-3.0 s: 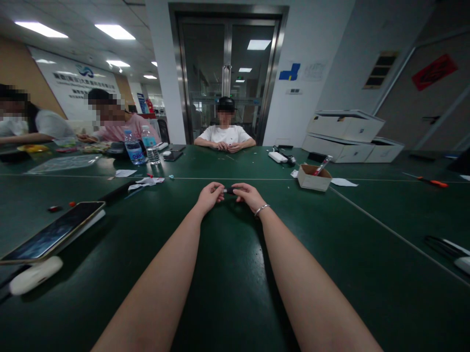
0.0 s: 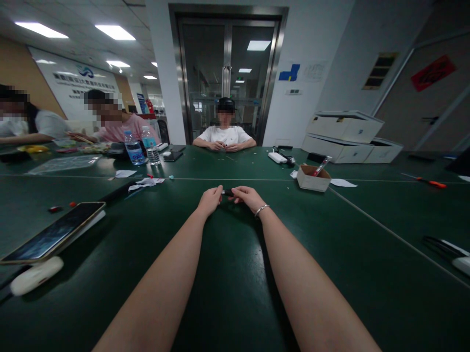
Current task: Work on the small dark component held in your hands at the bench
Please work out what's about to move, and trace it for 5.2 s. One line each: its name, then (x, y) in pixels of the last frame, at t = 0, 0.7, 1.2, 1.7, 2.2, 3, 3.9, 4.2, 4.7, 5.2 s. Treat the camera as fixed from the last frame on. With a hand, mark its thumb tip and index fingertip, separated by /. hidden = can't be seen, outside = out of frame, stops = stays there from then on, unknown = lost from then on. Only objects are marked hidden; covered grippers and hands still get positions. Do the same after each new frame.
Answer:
left hand: (222, 186)/(221, 198) (223, 188)/(223, 189) (223, 189)/(224, 188) (223, 191)/(225, 189) (223, 190)/(225, 190) (223, 191)/(226, 190) (222, 187)/(225, 190) stops
right hand: (230, 190)/(231, 193) (231, 191)/(232, 191) (231, 192)/(231, 191) (231, 193)/(231, 190) (231, 193)/(231, 191) (231, 193)/(231, 190) (230, 193)/(231, 190) (230, 191)/(232, 191) (232, 188)/(231, 186) (232, 195)/(235, 182)

